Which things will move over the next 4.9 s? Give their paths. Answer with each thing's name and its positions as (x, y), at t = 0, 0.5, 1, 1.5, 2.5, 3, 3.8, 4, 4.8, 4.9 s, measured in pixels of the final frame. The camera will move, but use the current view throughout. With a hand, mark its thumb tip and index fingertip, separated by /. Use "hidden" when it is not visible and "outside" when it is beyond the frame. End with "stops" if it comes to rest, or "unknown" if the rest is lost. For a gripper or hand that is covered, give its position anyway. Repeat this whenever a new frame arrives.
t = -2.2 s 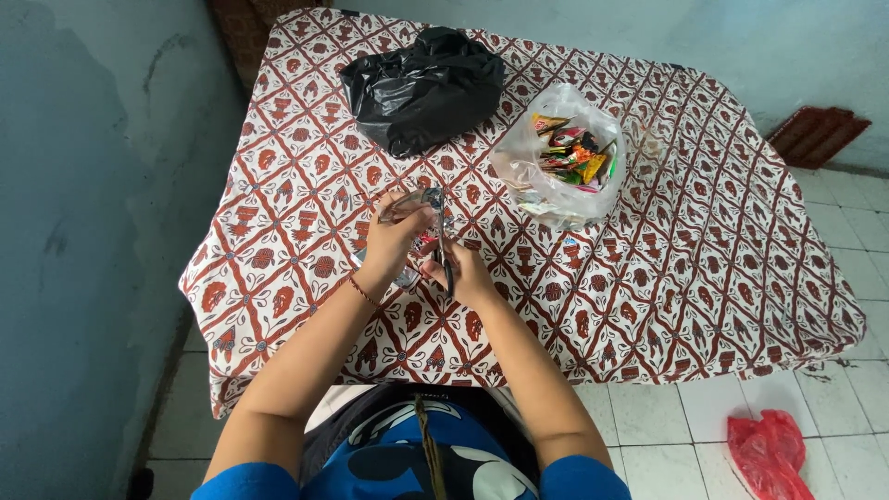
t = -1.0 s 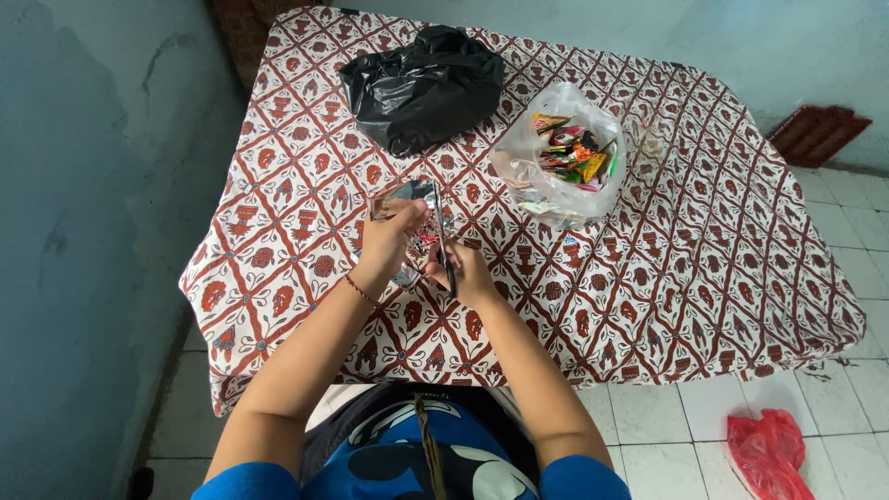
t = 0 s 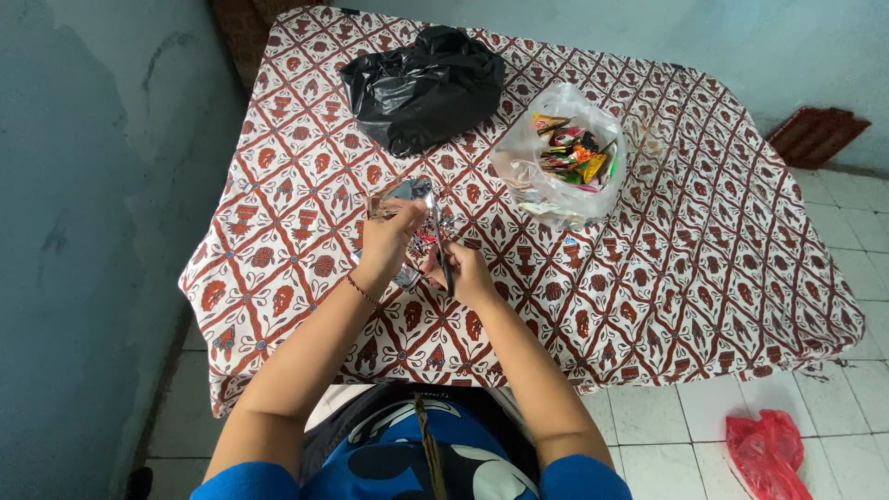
left hand: (427, 203)/(418, 210) (419, 199)/(413, 203) (425, 200)/(419, 204) (426, 198)/(419, 204) (434, 203)/(432, 209) (430, 203)/(426, 208) (441, 201)/(426, 207) (438, 205)/(420, 203) (433, 204)/(418, 190) (435, 211)/(419, 198)

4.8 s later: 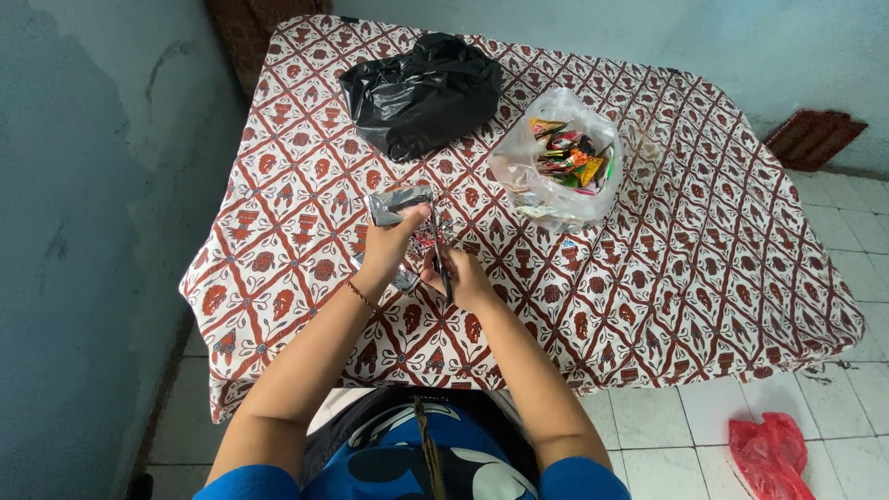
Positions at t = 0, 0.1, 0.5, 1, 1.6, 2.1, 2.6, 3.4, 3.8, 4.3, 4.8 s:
left hand: (431, 208)/(417, 194) (433, 215)/(418, 202) (433, 215)/(419, 205) (442, 211)/(427, 204) (443, 223)/(429, 213) (432, 212)/(424, 211) (419, 194)/(418, 204) (421, 205)/(417, 208) (421, 201)/(416, 204) (426, 199)/(417, 201) (439, 210)/(430, 212)
right hand: (414, 272)/(427, 272) (417, 270)/(425, 268) (417, 267)/(427, 267) (418, 270)/(429, 268) (420, 265)/(433, 259) (415, 272)/(427, 254) (420, 272)/(431, 238) (422, 273)/(427, 252) stops

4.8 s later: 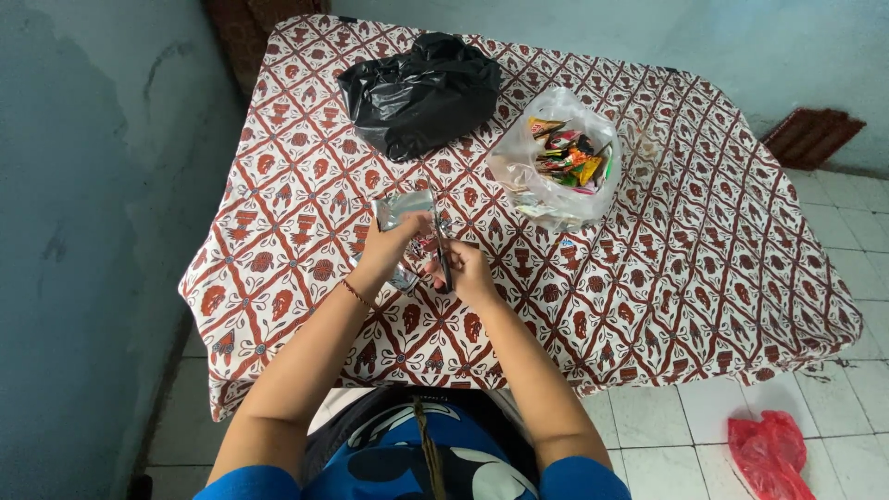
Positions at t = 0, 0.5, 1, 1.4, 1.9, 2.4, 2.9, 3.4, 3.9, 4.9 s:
black-handled scissors: (440, 246) (438, 247) (434, 249) (434, 251) (434, 250) (434, 250) (439, 246) (456, 232) (447, 244) (466, 215)
silver foil wrapper: (403, 207) (394, 194) (391, 191) (399, 183) (397, 186) (398, 185) (401, 190) (400, 193) (419, 253) (438, 220)
left hand: (437, 210)/(429, 212) (415, 202)/(417, 212) (417, 207)/(420, 224) (414, 206)/(417, 215) (417, 199)/(415, 203) (416, 199)/(408, 208) (414, 198)/(410, 203) (419, 201)/(408, 201) (419, 268)/(409, 272) (428, 229)/(434, 223)
right hand: (422, 267)/(428, 251) (418, 271)/(425, 259) (417, 277)/(423, 256) (415, 282)/(422, 260) (411, 275)/(425, 257) (413, 276)/(421, 255) (416, 269)/(425, 251) (428, 246)/(440, 230) (423, 261)/(433, 245) (446, 231)/(453, 212)

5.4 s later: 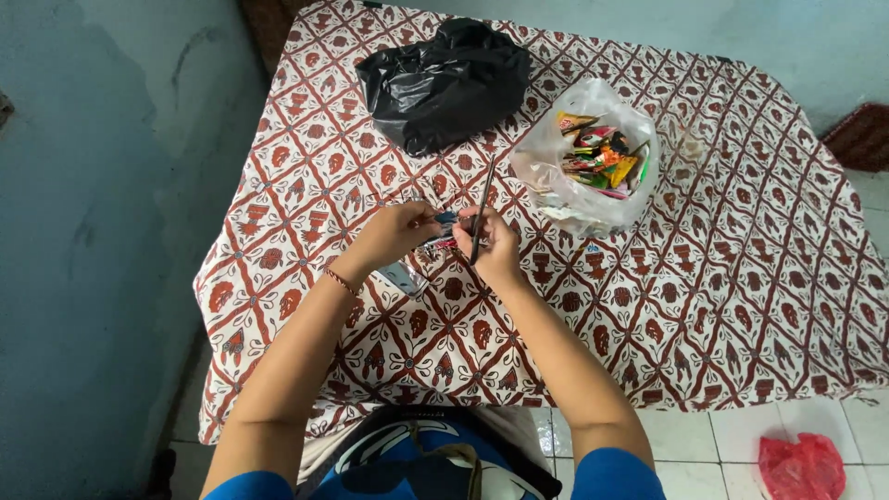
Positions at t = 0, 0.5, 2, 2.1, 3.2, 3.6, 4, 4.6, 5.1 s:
black-handled scissors: (481, 214) (473, 215) (456, 246) (455, 246) (457, 251) (458, 248) (460, 245) (458, 250) (452, 249)
silver foil wrapper: (446, 219) (445, 218) (421, 198) (421, 199) (419, 203) (418, 204) (416, 196) stops
left hand: (436, 230)/(436, 224) (434, 227)/(438, 220) (417, 209)/(417, 209) stops
right hand: (455, 235)/(462, 217) (452, 238)/(460, 218) (437, 273)/(442, 249) (435, 274)/(441, 252) (437, 271)/(441, 255) (438, 267)/(442, 254) (442, 269)/(445, 253) (437, 273)/(440, 255) (433, 274)/(437, 256)

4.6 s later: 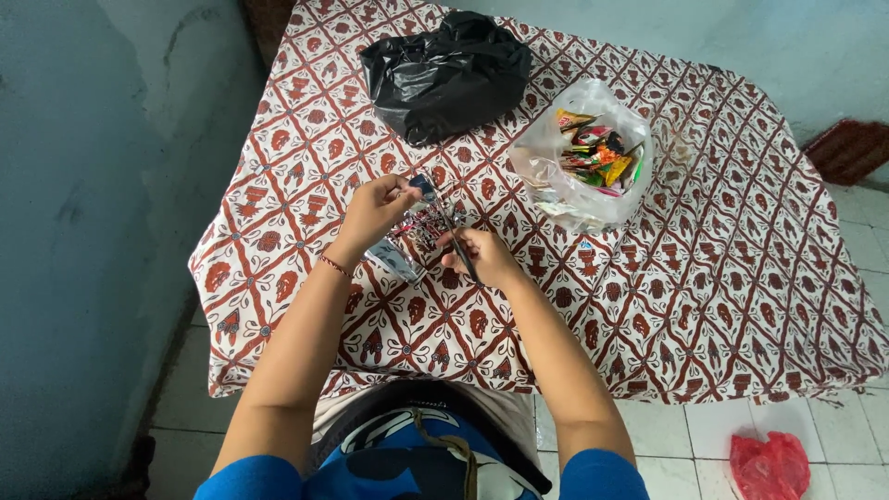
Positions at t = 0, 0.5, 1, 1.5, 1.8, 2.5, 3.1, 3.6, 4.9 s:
left hand: (413, 201)/(415, 200) (416, 196)/(415, 195) (420, 206)/(419, 206) (419, 206)/(420, 207) (418, 206)/(419, 210) (419, 198)/(421, 201) (405, 176)/(408, 177) (412, 183)/(414, 184) (424, 189)/(419, 196)
right hand: (435, 262)/(438, 245) (431, 263)/(435, 246) (436, 263)/(439, 246) (438, 265)/(440, 248) (438, 266)/(442, 253) (440, 265)/(442, 246) (444, 266)/(451, 228) (444, 263)/(447, 241) (442, 265)/(451, 248)

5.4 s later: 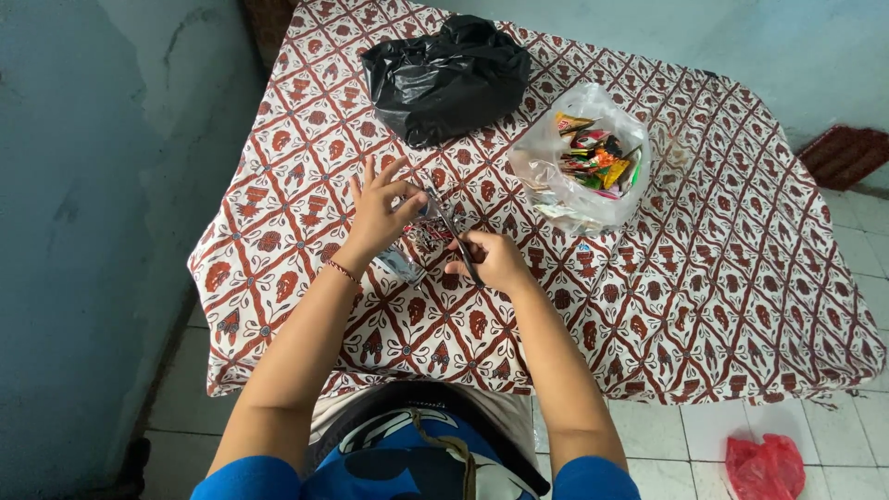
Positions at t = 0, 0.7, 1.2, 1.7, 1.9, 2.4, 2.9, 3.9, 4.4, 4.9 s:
left hand: (429, 198)/(424, 200) (429, 198)/(425, 202) (428, 195)/(423, 201) (428, 195)/(424, 202) (426, 194)/(423, 200) (427, 192)/(423, 202) (418, 183)/(414, 193) (417, 182)/(414, 190) (424, 189)/(421, 198) (430, 197)/(425, 203)

